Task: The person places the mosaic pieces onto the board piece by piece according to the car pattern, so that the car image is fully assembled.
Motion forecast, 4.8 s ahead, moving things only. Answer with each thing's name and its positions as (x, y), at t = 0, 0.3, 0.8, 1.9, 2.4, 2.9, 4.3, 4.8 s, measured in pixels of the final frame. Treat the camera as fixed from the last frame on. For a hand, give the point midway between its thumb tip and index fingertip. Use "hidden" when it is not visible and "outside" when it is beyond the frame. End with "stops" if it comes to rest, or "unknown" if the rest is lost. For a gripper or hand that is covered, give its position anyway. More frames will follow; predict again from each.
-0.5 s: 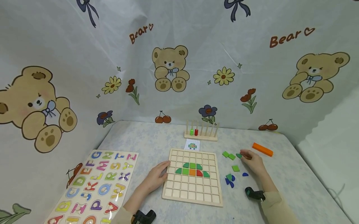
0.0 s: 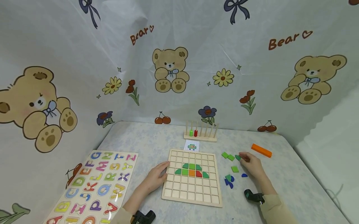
dark green quarter-circle mosaic piece: (238, 157) (239, 156) (230, 153) (193, 167) (180, 173) (178, 177) stops
right hand: (243, 157) (244, 156) (234, 154) (196, 169) (184, 174) (181, 178) (179, 178) (197, 169)

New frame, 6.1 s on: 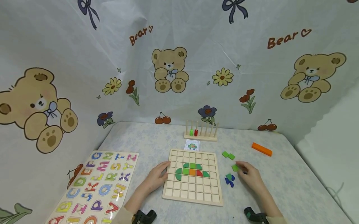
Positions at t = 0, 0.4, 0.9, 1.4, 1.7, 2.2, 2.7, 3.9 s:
light green square mosaic piece: (235, 167) (234, 168) (231, 161) (213, 163) (201, 166) (188, 172) (186, 177) (185, 177)
right hand: (240, 167) (240, 168) (235, 162) (217, 163) (205, 167) (191, 174) (189, 177) (187, 179)

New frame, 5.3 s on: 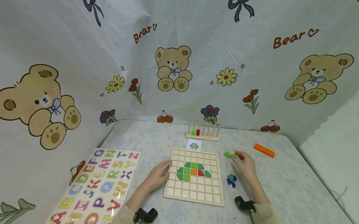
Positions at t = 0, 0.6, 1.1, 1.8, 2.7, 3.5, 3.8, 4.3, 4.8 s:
light green square mosaic piece: (233, 156) (233, 157) (233, 157) (226, 153) (202, 160) (195, 170) (196, 172) (195, 176) (194, 177)
right hand: (237, 155) (238, 157) (238, 158) (230, 154) (207, 162) (199, 172) (199, 174) (198, 177) (197, 178)

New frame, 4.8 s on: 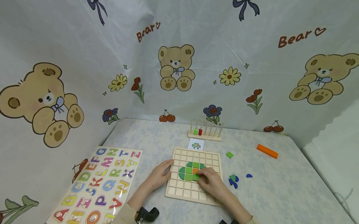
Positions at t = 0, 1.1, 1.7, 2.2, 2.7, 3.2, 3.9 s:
right hand: (198, 178) (197, 180) (197, 180) (212, 162) (232, 154) (234, 153) (234, 156)

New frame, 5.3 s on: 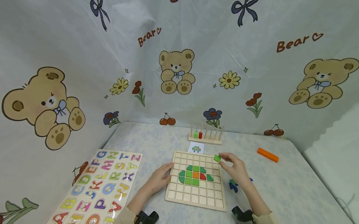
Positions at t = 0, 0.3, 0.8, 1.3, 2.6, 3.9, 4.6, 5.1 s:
light green square mosaic piece: (217, 158) (210, 166) (205, 177) (203, 183) stops
right hand: (222, 160) (215, 167) (208, 178) (206, 184) (204, 184) (234, 181) (236, 182) (232, 181)

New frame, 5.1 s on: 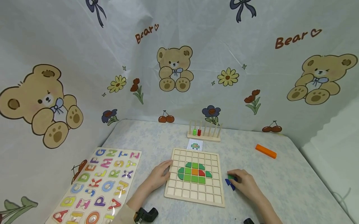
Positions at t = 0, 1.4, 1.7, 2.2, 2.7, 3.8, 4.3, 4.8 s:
dark green quarter-circle mosaic piece: (231, 177) (211, 177) (210, 179) stops
right hand: (231, 178) (211, 178) (209, 180) (209, 181) (208, 182) (225, 169) (248, 175) (249, 177)

